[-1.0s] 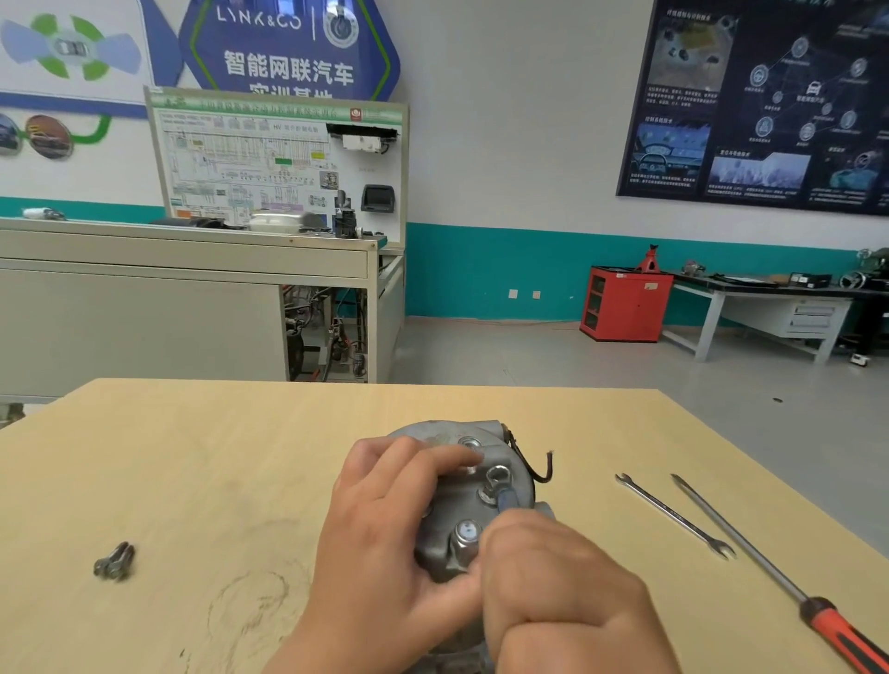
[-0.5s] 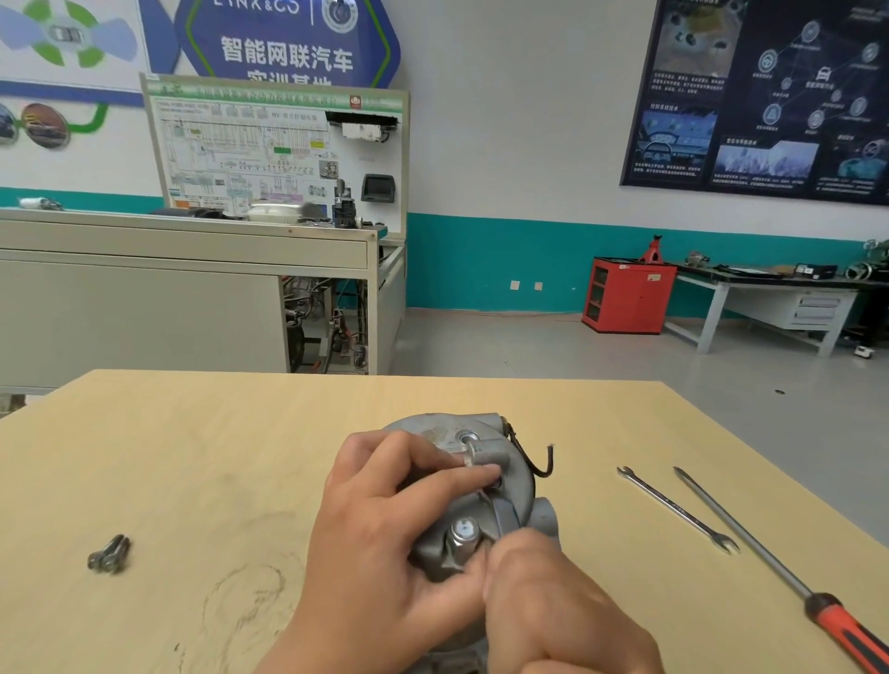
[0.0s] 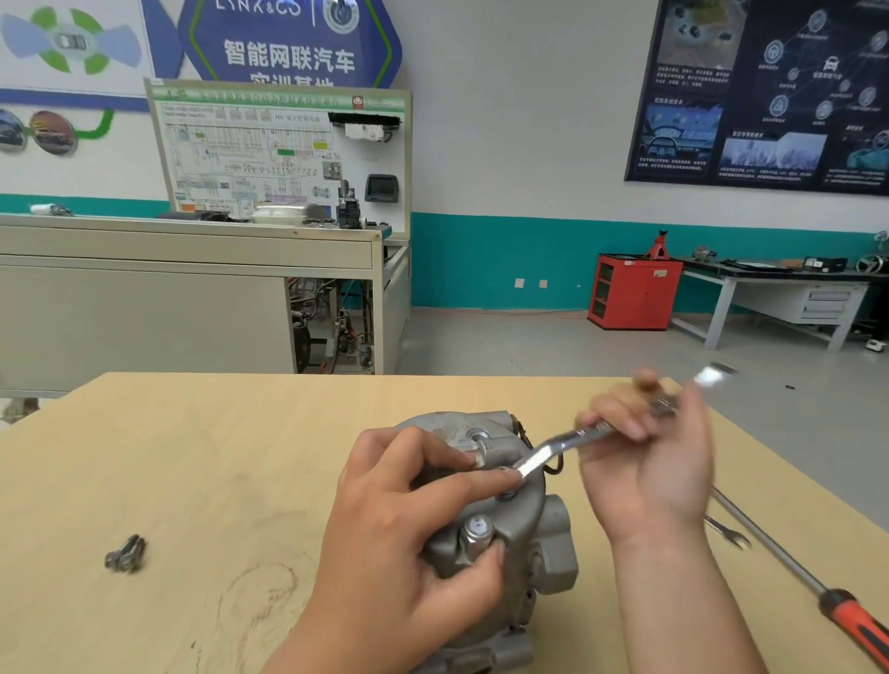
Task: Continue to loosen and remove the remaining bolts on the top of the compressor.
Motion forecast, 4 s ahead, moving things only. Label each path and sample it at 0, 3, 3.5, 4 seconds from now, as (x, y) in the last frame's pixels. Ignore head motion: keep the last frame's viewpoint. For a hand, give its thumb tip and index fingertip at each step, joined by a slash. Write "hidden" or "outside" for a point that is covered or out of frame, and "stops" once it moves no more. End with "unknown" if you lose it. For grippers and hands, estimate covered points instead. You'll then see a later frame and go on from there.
silver offset ring wrench: (606, 428) hidden (571, 406) (571, 393)
left hand: (496, 537)/(523, 472) (502, 539)/(512, 461) (490, 527)/(504, 470) (496, 531)/(510, 479)

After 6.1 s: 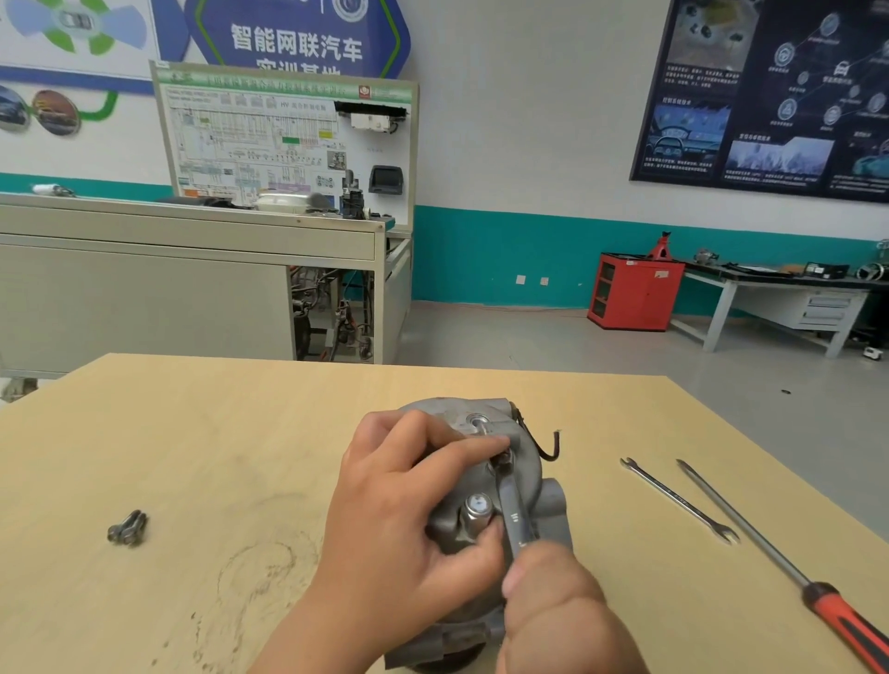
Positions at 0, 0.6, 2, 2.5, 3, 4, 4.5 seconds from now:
silver offset ring wrench: hidden (637, 442) (282, 444) (324, 598) (646, 487) (546, 380) (495, 359)
left hand: (503, 509)/(507, 439) (493, 510)/(504, 464) unknown

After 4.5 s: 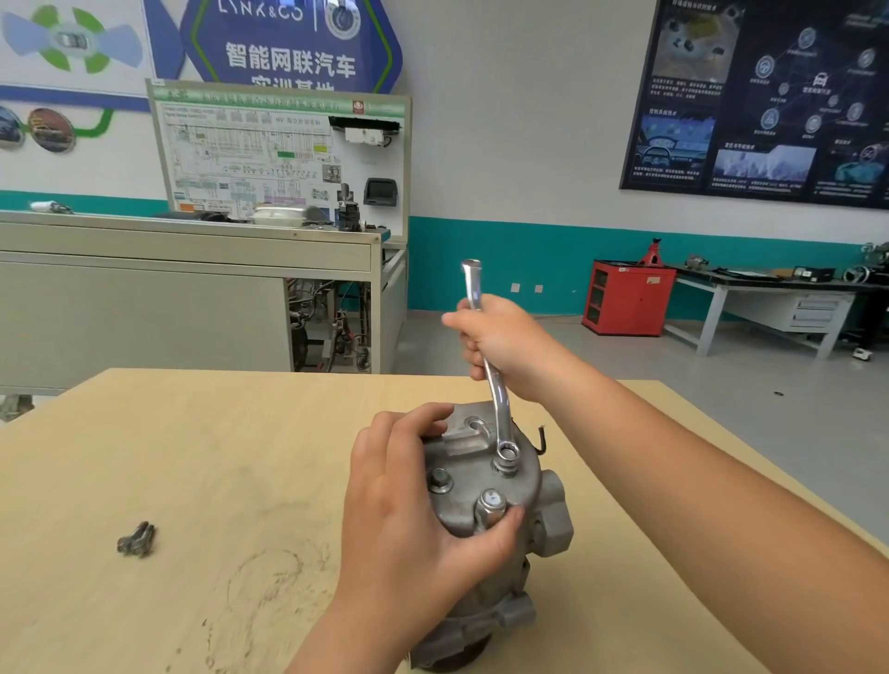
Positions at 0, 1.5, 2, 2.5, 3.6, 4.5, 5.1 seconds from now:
silver offset ring wrench: (493, 367) (316, 356) hidden hidden (543, 374) (668, 385) (629, 434)
right hand: (443, 317)/(453, 319) (300, 363)/(333, 382) unknown

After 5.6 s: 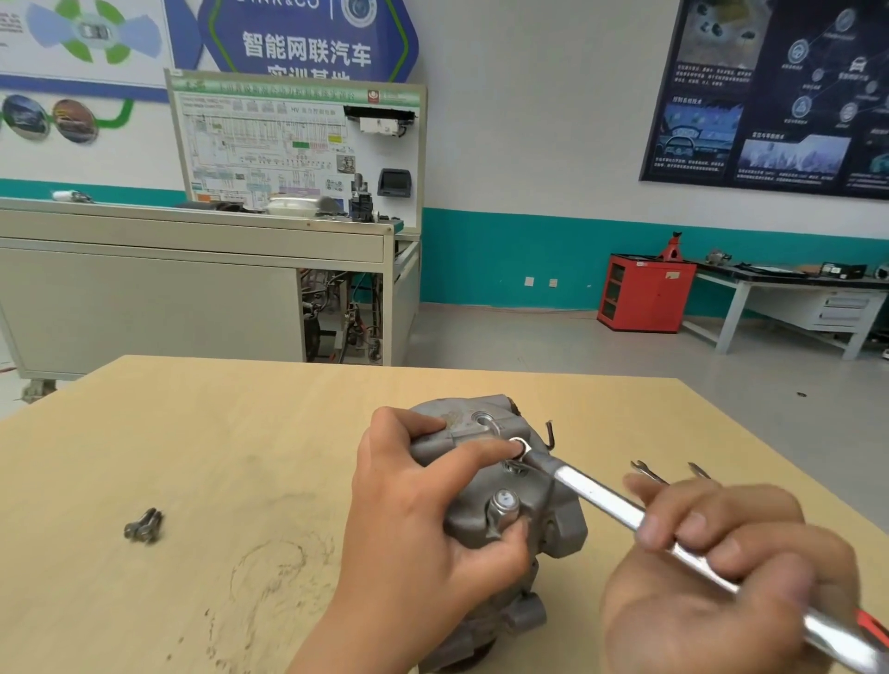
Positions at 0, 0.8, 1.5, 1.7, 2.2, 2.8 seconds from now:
silver offset ring wrench: (636, 520) (673, 479) (543, 371) (519, 366) (414, 375) (343, 463)
grey metal compressor: (489, 528) (486, 528) (486, 534) (484, 536) (475, 535) (469, 544)
left hand: (521, 514)/(520, 429) (520, 514)/(532, 440) (516, 518)/(501, 443) (521, 522)/(465, 400) (518, 536)/(416, 411) (504, 529)/(432, 440)
right hand: (749, 509)/(726, 561) (704, 459)/(670, 481) (515, 321)/(518, 332) (486, 313)/(485, 320) (365, 353)/(382, 367) (359, 453)/(344, 431)

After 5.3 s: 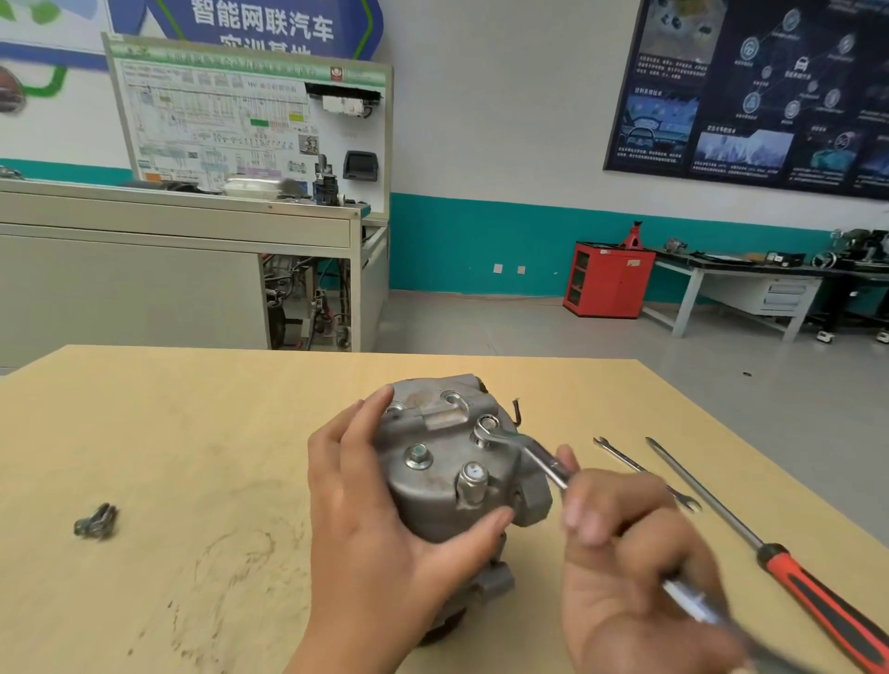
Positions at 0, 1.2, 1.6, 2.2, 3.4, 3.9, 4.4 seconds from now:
silver offset ring wrench: (583, 497) (288, 457) (650, 517) (439, 344) (503, 337) (326, 377) (579, 477)
grey metal compressor: (447, 503) (450, 523) (449, 505) (443, 501) (455, 466) stops
short silver hex bolt: (486, 429) hidden (491, 431) (480, 425) (491, 393) stops
left hand: (504, 523)/(406, 385) (501, 518)/(417, 420) (499, 524)/(409, 406) (484, 502)/(397, 388) (486, 450)/(414, 360) (486, 451)/(422, 365) (489, 458)/(419, 363)
right hand: (597, 541)/(619, 605) (283, 445)/(270, 434) (753, 499)/(684, 583) (380, 307)/(394, 313) (482, 290)/(485, 300) (307, 375)/(284, 370) (564, 495)/(545, 522)

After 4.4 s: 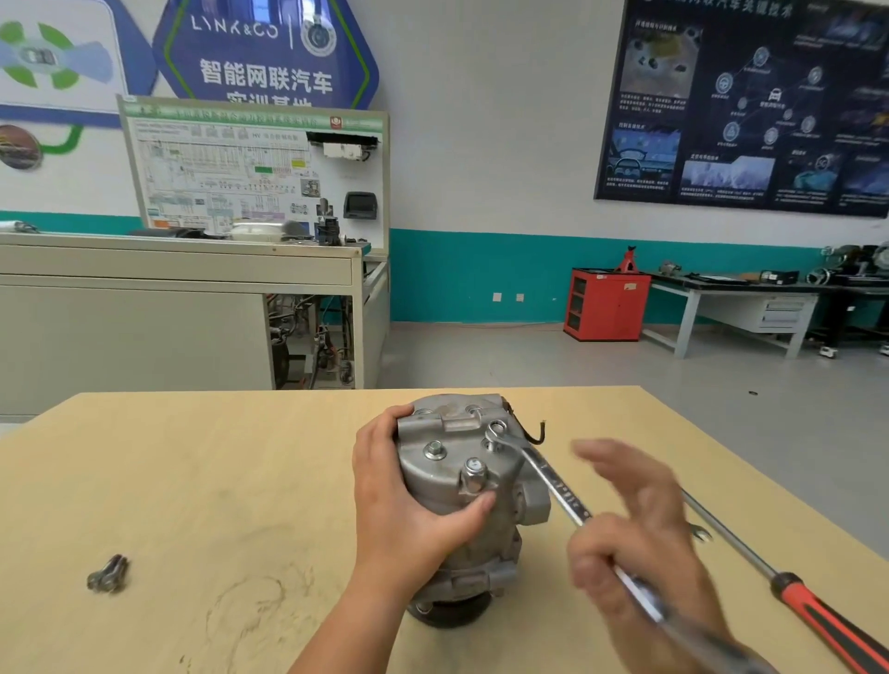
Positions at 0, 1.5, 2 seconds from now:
silver offset ring wrench: (579, 516) (684, 600) hidden
grey metal compressor: (458, 506) (480, 501) (485, 504)
short silver hex bolt: (495, 434) hidden (501, 396)
left hand: (494, 497)/(424, 406) (579, 500)/(597, 476) (503, 452)/(518, 391)
right hand: (565, 535)/(549, 562) (526, 465)/(523, 445) (497, 410)/(494, 385)

